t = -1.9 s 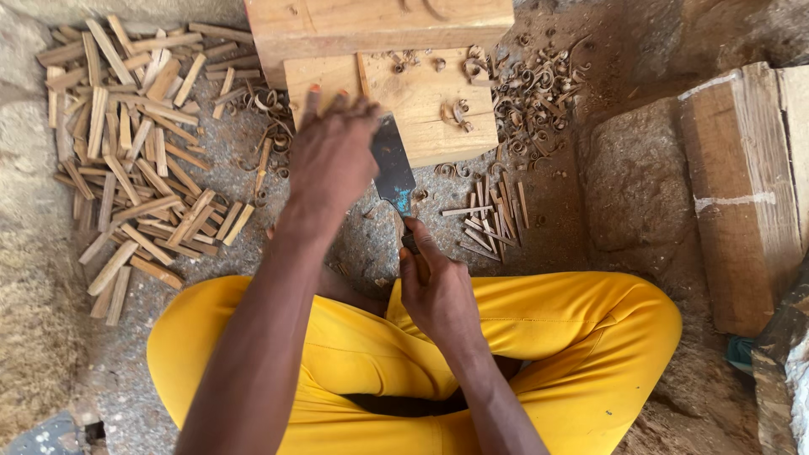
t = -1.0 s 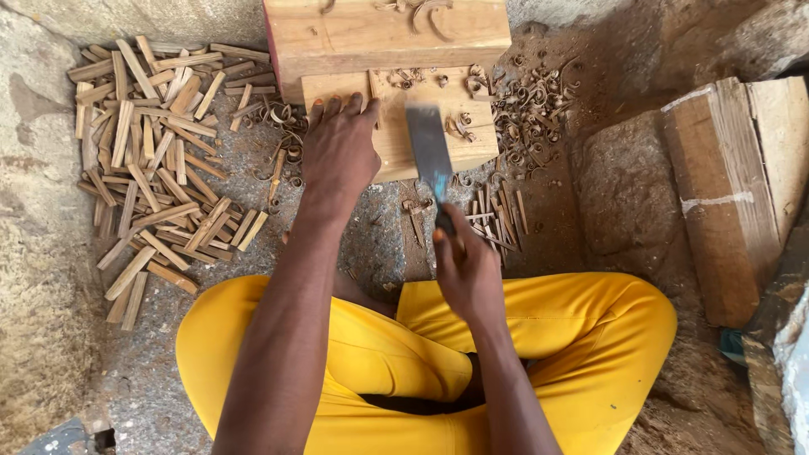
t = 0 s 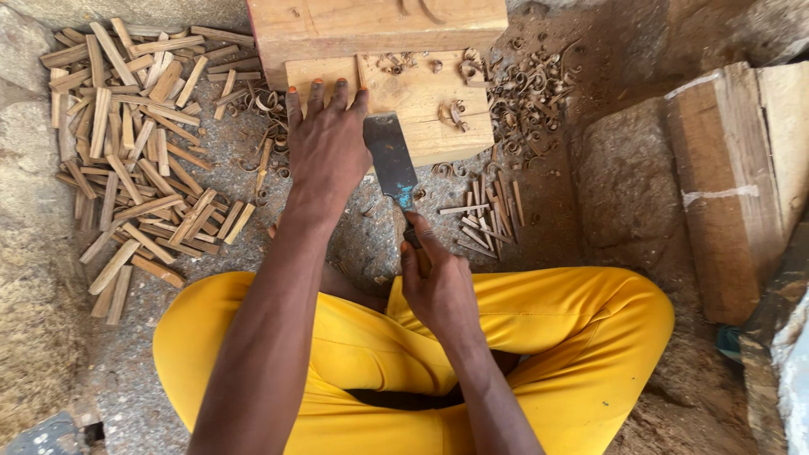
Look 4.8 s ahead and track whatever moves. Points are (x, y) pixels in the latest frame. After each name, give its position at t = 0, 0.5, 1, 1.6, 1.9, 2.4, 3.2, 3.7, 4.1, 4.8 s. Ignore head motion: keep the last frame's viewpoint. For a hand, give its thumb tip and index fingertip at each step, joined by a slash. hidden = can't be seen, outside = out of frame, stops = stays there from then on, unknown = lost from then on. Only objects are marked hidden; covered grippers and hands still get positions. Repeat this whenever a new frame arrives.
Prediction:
wide flat chisel: (402, 195) (382, 143) (416, 180) (417, 185) (418, 195) (418, 195) (403, 198) (396, 189) (388, 160) (417, 177)
left hand: (343, 143)/(363, 95) (360, 158)/(376, 120) (346, 115)/(368, 97) (352, 121)/(366, 99) (342, 121)/(368, 102) (339, 121)/(367, 97) (339, 126)/(365, 98) (349, 131)/(362, 92) (364, 146)/(376, 122) (345, 118)/(369, 99)
right hand: (408, 249)/(411, 219) (387, 190)/(389, 155) (423, 228)/(429, 202) (416, 243)/(426, 203) (415, 251)/(426, 211) (421, 249)/(430, 220) (410, 251)/(416, 224) (404, 240)/(405, 208) (391, 211)/(391, 182) (420, 226)/(421, 200)

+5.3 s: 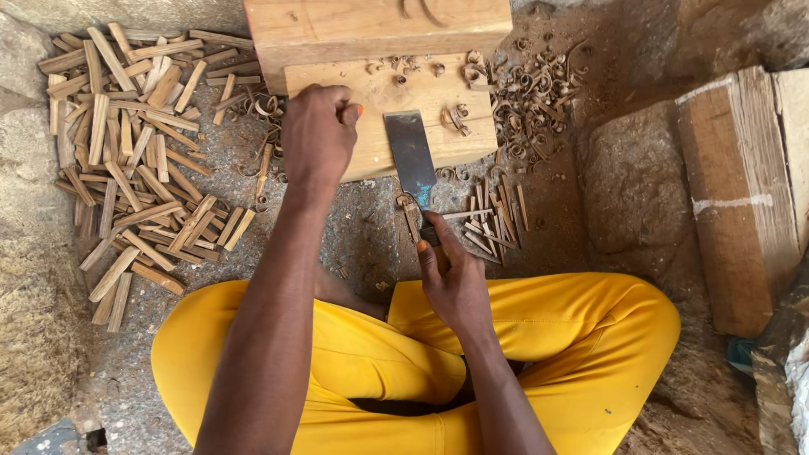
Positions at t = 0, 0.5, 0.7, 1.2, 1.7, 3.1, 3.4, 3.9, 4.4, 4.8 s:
wide flat chisel: (421, 193) (426, 196) (421, 196) (405, 208) (400, 213) (395, 198) (384, 176) (368, 142) (417, 199) (390, 216)
left hand: (352, 108)/(350, 109) (350, 86)/(346, 78) (355, 84)/(351, 74) (359, 81)/(358, 81) (358, 84)/(355, 82) (346, 81)/(340, 78) (383, 144)/(328, 102) (373, 110)/(294, 67) (338, 88)/(324, 84) (356, 90)/(331, 93)
right hand: (421, 245)/(430, 214) (425, 246)/(433, 216) (424, 246)/(431, 215) (409, 261)/(417, 231) (401, 264)/(409, 232) (397, 249)/(401, 217) (388, 226)/(389, 199) (365, 183)/(371, 149) (420, 247)/(425, 220) (393, 271)/(400, 240)

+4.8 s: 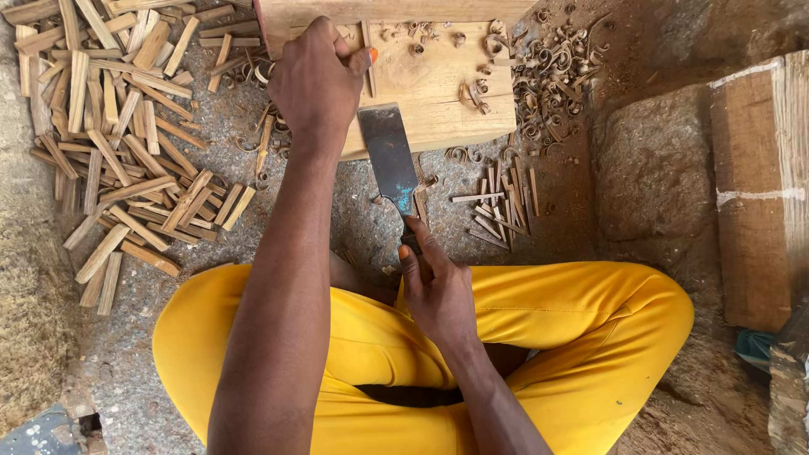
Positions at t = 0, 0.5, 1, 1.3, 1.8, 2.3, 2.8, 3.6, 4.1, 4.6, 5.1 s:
wide flat chisel: (402, 195) (404, 189) (401, 178) (397, 162) (380, 110) (426, 180) (453, 168) (409, 194) (402, 188) (394, 174) (380, 115)
left hand: (368, 54)/(341, 56) (369, 55)/(342, 57) (371, 54)/(344, 52) (379, 98)/(316, 40) (375, 78)/(325, 45) (370, 57)/(361, 56) (363, 61)/(353, 36) (366, 53)/(361, 42) (364, 53)/(360, 46) (377, 119)/(318, 52) (366, 64)/(307, 20)
right hand: (403, 253)/(411, 220) (404, 245)/(414, 213) (404, 229)/(411, 199) (400, 217)/(402, 187) (381, 167)/(385, 137) (426, 233)/(434, 204) (445, 222)/(452, 193) (411, 249)/(422, 219) (402, 240)/(408, 208) (393, 223)/(401, 187) (379, 172)/(389, 139)

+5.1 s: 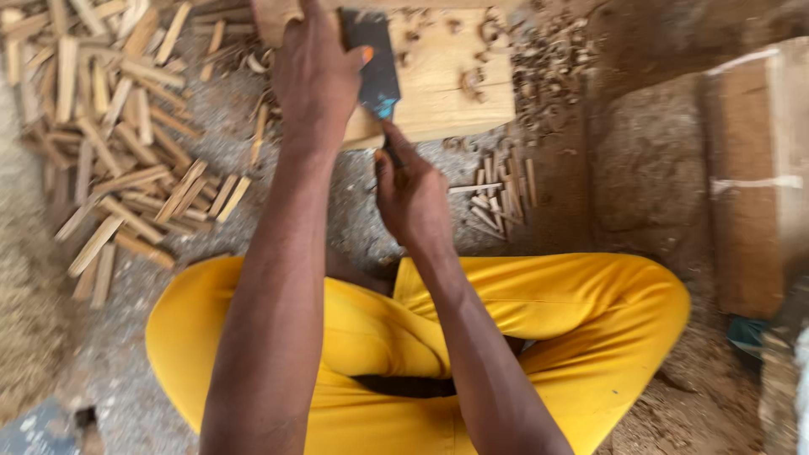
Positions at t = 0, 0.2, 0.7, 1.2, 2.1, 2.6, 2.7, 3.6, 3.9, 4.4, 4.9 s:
wide flat chisel: (383, 105) (389, 101) (427, 165) (425, 173) (404, 163) (398, 128) (397, 124) (393, 128) (382, 92) (388, 103) (382, 105)
thin wooden stick: (372, 45) (373, 45) (376, 46) (379, 42) (375, 28) (375, 28) (375, 28) (375, 28) hidden hidden hidden
left hand: (369, 54)/(310, 8) (367, 48)/(331, 25) (376, 45)/(361, 45) (377, 46)/(353, 48) (387, 104)/(316, 30) (389, 74)/(309, 11) (388, 78)/(318, 25) (394, 116)/(331, 71) (387, 78)/(318, 38) (402, 88)/(333, 55) (399, 89)/(327, 45)
right hand: (382, 163)/(392, 130) (386, 161)/(395, 124) (423, 224)/(436, 183) (423, 227)/(433, 196) (404, 216)/(411, 178) (397, 176)/(402, 134) (398, 179)/(402, 145) (394, 190)/(400, 154) (383, 148)/(387, 114) (382, 144)/(384, 106) (379, 154)/(380, 119)

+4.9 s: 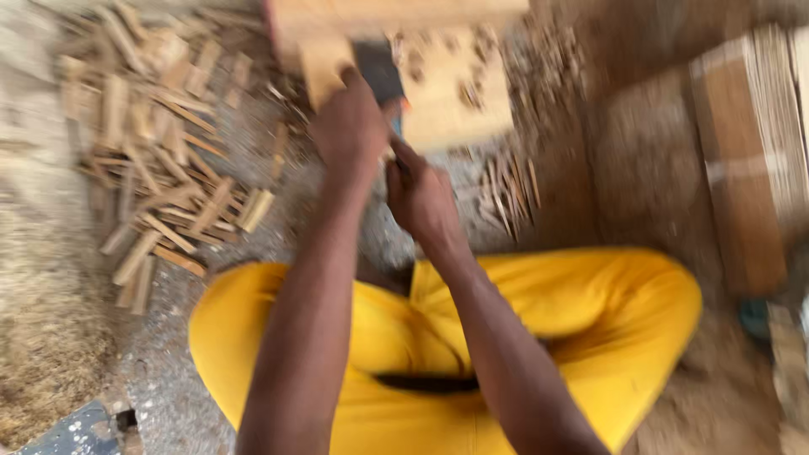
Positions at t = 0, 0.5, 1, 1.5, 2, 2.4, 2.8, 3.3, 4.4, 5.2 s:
wide flat chisel: (393, 120) (459, 134) (456, 168) (466, 170) (447, 170) (445, 168) (450, 175) (437, 174) (437, 170) (389, 110)
thin wooden stick: hidden (373, 58) (362, 50) (387, 62) (561, 78) stops
short wooden stick: hidden hidden hidden hidden hidden hidden hidden hidden (209, 47) (331, 8)
left hand: (408, 104)/(340, 69) (370, 47)/(349, 47) (364, 66)/(360, 67) (395, 70)/(381, 50) (501, 52)/(483, 2) (419, 32)/(419, 28) (251, 27)/(238, 20) (230, 102)/(210, 94) (228, 72)/(205, 78) (338, 28)/outside
right hand: (392, 164)/(391, 133) (450, 186)/(461, 146) (457, 221)/(472, 185) (462, 217)/(477, 185) (447, 214)/(460, 180) (446, 215)/(459, 183) (449, 220)/(463, 187) (437, 220)/(453, 188) (438, 219)/(451, 188) (404, 164)/(403, 131)

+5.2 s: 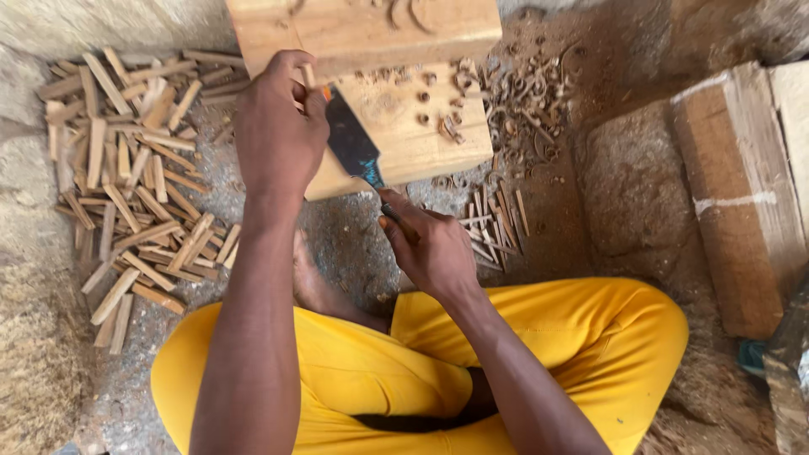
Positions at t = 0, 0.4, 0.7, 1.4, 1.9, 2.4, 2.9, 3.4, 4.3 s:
wide flat chisel: (369, 171) (405, 150) (544, 150) (458, 148) (443, 173) (445, 177) (443, 178) (444, 187) (445, 207)
short wooden stick: (308, 78) (264, 64) (310, 90) (338, 97) (366, 107) (375, 112) (376, 100) stops
left hand: (316, 95)/(308, 67) (281, 75)/(268, 55) (333, 87)/(326, 73) (346, 101)/(345, 91) (380, 133)/(357, 121) (352, 138)/(362, 105) (365, 131)/(368, 119) (375, 137)/(379, 121) (368, 139)/(374, 123)
right hand: (385, 223)/(384, 190) (424, 195)/(417, 171) (526, 198)/(543, 170) (469, 195)/(464, 175) (446, 226)/(457, 198) (446, 227)/(461, 200) (442, 231)/(459, 199) (444, 241)/(459, 206) (444, 268)/(457, 219)

